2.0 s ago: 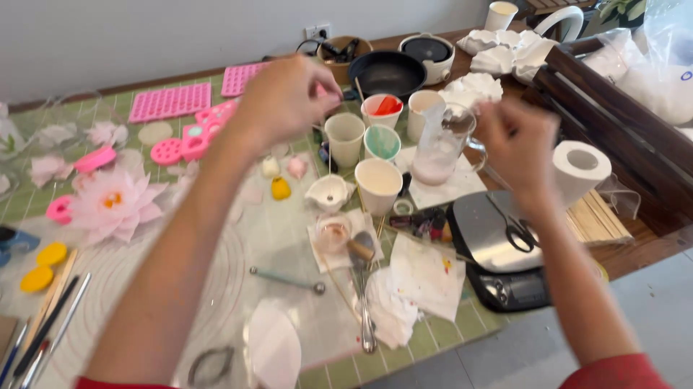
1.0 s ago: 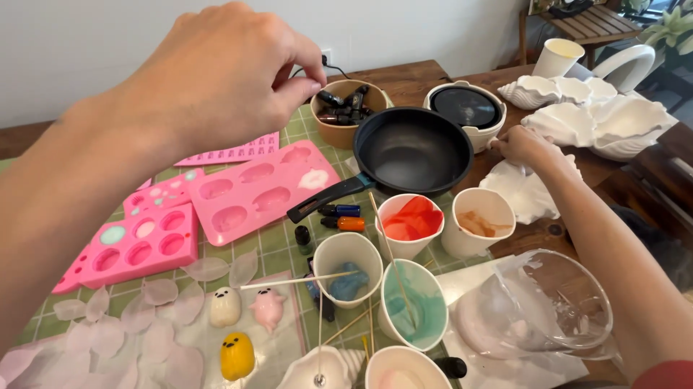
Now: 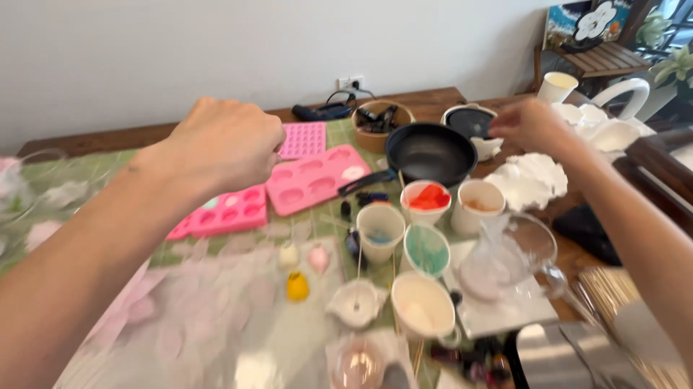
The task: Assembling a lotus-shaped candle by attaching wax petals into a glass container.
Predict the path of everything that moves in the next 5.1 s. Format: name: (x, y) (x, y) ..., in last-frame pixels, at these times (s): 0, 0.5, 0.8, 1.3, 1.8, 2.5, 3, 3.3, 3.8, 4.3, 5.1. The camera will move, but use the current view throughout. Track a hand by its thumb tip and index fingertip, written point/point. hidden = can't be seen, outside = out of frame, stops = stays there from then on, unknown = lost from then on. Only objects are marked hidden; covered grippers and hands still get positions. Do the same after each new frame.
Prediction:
left hand: (260, 147)/(255, 152) (179, 376)/(171, 357) outside outside outside outside outside outside outside outside outside
right hand: (496, 135)/(496, 125) (372, 349)/(367, 329) outside outside/(279, 378) outside outside outside outside outside outside (208, 366)/(212, 352)

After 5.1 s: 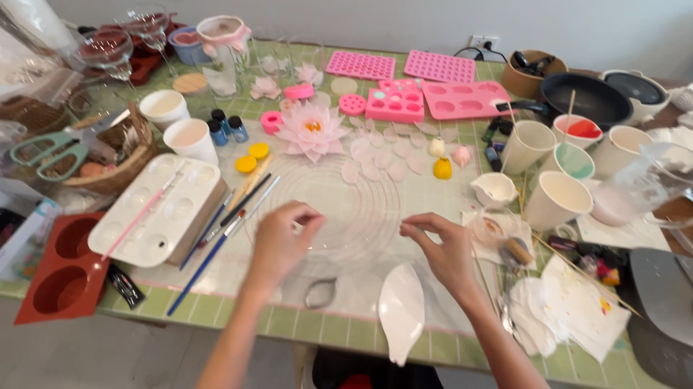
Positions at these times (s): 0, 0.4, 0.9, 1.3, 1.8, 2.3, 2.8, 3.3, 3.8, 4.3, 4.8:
clear round glass with pink wax petals: (265, 80) (265, 80) (265, 80) (260, 77) (253, 77) (395, 145) (425, 194) (436, 192) (433, 190) (428, 190) (433, 201)
translucent pink wax petal: hidden hidden hidden hidden hidden hidden hidden hidden (388, 129) (432, 120) (453, 171)
left hand: (323, 221)/(317, 220) (249, 80)/(248, 78) (253, 63)/(256, 61) (263, 87)/(262, 80) (252, 75)/(247, 72) (368, 153)/(384, 148) (407, 62)/(414, 67) (395, 124)/(390, 117) (397, 118)/(395, 109) (446, 105)/(454, 84) (455, 164)/(460, 158)
right hand: (406, 230)/(406, 223) (398, 190)/(390, 188) (416, 196)/(399, 199) (415, 194)/(394, 198) (403, 194)/(382, 201) (460, 170)/(403, 163) (454, 180)/(415, 170) (461, 179)/(430, 164) (459, 174)/(431, 161) (461, 174)/(431, 162) (454, 181)/(433, 171)

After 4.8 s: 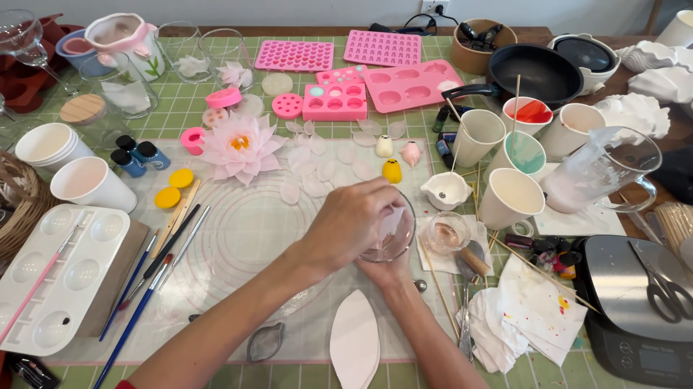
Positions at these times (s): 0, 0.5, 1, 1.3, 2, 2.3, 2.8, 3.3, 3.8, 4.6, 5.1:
clear round glass with pink wax petals: (384, 227) (384, 224) (388, 212) (389, 211) (388, 211) (388, 210) (387, 215) (388, 210) stops
translucent pink wax petal: hidden hidden hidden hidden hidden (311, 151) (402, 199) hidden hidden hidden hidden
left hand: (393, 212)/(397, 205) (376, 230)/(379, 219) (302, 134)/(308, 128) (304, 148)/(306, 131) (307, 155)/(309, 148) (304, 148)/(307, 142) (396, 199)/(392, 186) (305, 157)/(309, 152) (285, 183)/(290, 180) (297, 154)/(305, 153) (321, 140)/(324, 141)
right hand: (402, 209)/(378, 200) (405, 205)/(374, 196) (409, 203)/(378, 189) (410, 201)/(378, 187) (411, 201)/(378, 189) (410, 201)/(379, 187) (411, 205)/(377, 191) (411, 204)/(380, 191) (413, 204)/(380, 190) (415, 203)/(383, 190) (416, 200)/(384, 186)

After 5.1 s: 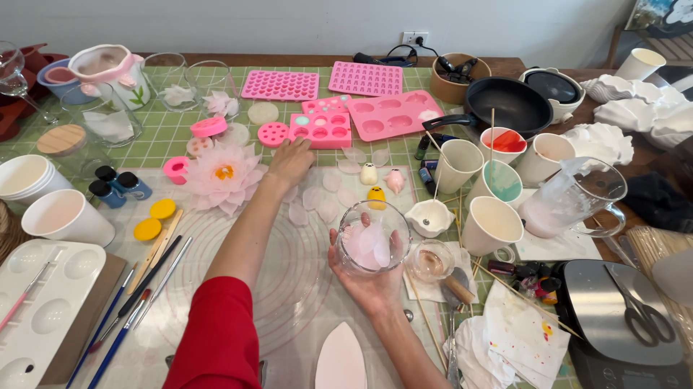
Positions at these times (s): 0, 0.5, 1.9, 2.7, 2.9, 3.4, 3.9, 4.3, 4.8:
translucent pink wax petal: hidden hidden hidden (347, 196) (347, 196) (347, 196) (350, 198) (350, 196) (356, 185)
left hand: (304, 167)/(306, 168) (342, 155)/(347, 149) (376, 184)/(378, 180) (348, 159)/(341, 154) (339, 147)/(336, 144) (374, 158)/(376, 153) (352, 195)/(350, 184) (353, 196)/(345, 182) (364, 170)/(364, 158)

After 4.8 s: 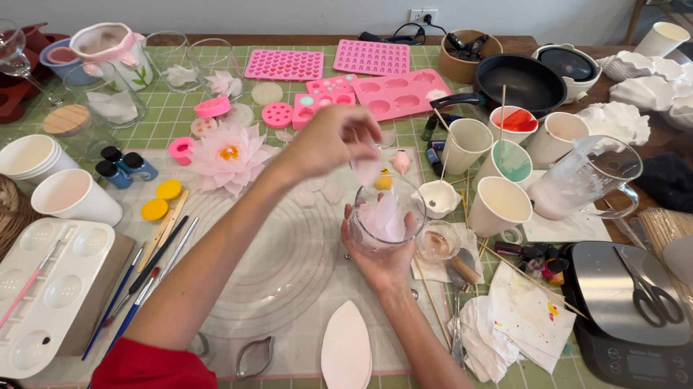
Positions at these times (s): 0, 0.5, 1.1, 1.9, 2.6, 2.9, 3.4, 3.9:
left hand: (374, 151)/(374, 139) (380, 172)/(390, 161) (336, 192)/(335, 181) (396, 205)/(404, 201) (400, 217)/(405, 200) (401, 203)/(404, 194) (311, 169)/(320, 164) (324, 168)/(329, 165)

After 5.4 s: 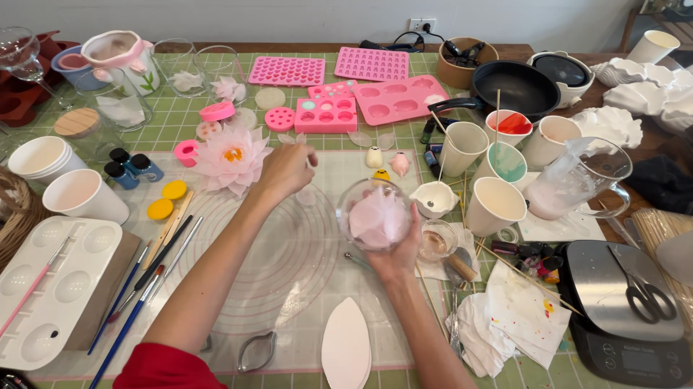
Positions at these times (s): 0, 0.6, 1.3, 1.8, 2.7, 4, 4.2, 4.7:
clear round glass with pink wax petals: (374, 215) (375, 216) (388, 209) (395, 207) (382, 207) (405, 214) (407, 212) (399, 214)
translucent pink wax petal: hidden (295, 173) (295, 173) (320, 178) (367, 187) hidden hidden hidden
translucent pale wax petal: (386, 139) (386, 139) (386, 139) (386, 139) (386, 139) (396, 131) (379, 121) (351, 151)
left hand: (308, 170)/(312, 163) (387, 219)/(389, 201) (387, 201)/(381, 192) (301, 184)/(317, 170) (368, 171)/(376, 166) (391, 131)/(396, 122) (376, 116)/(381, 107) (333, 138)/(335, 132)

